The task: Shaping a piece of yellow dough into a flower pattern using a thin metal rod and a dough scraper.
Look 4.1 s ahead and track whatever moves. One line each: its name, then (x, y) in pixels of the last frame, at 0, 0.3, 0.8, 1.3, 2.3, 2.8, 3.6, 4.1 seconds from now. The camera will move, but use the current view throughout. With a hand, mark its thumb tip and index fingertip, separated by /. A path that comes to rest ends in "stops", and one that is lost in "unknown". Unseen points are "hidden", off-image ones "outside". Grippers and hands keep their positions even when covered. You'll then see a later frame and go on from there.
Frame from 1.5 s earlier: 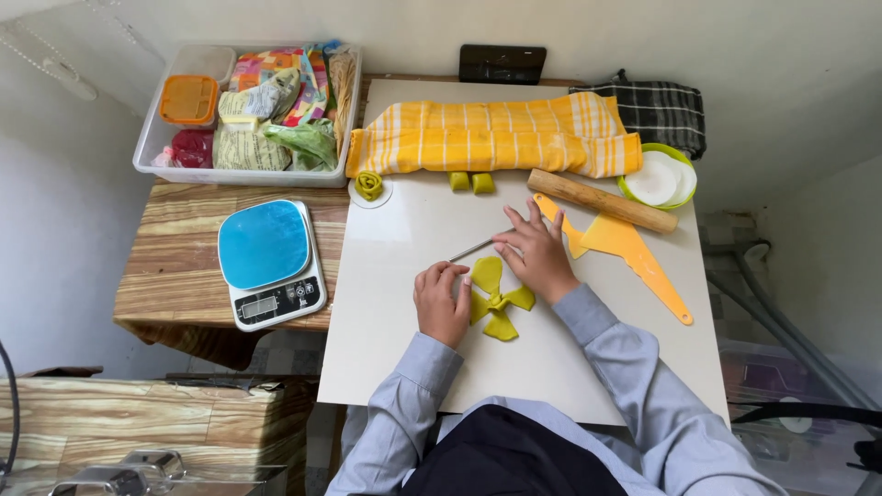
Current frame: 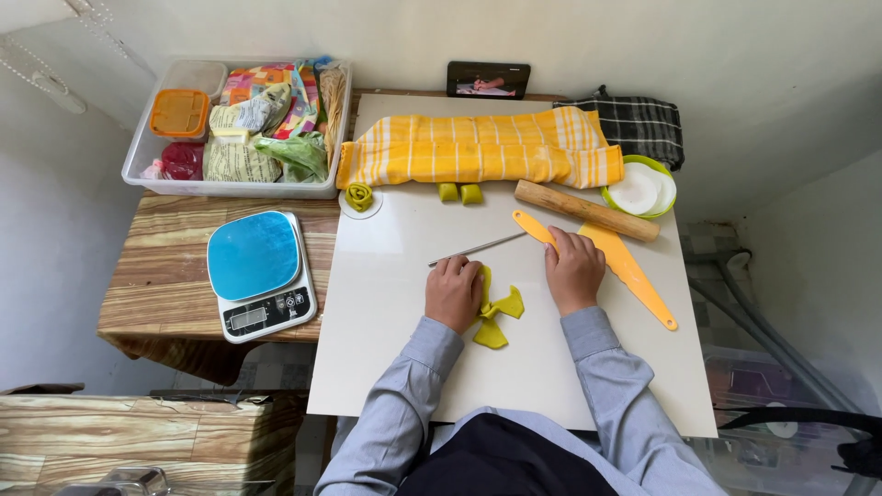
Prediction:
left hand: (477, 275)/(477, 268) (478, 275)/(476, 266) (480, 274)/(479, 266) (483, 267)/(481, 267) (486, 269)/(485, 266) (472, 274)/(474, 270) (471, 285)/(469, 285) (470, 302)/(477, 292)
right hand: (548, 245)/(552, 230) (550, 243)/(551, 225) (546, 239)/(553, 231) (544, 239)/(552, 228) (487, 274)/(485, 270) (484, 274)/(487, 271) (486, 278)/(486, 278) (493, 288)/(488, 284)

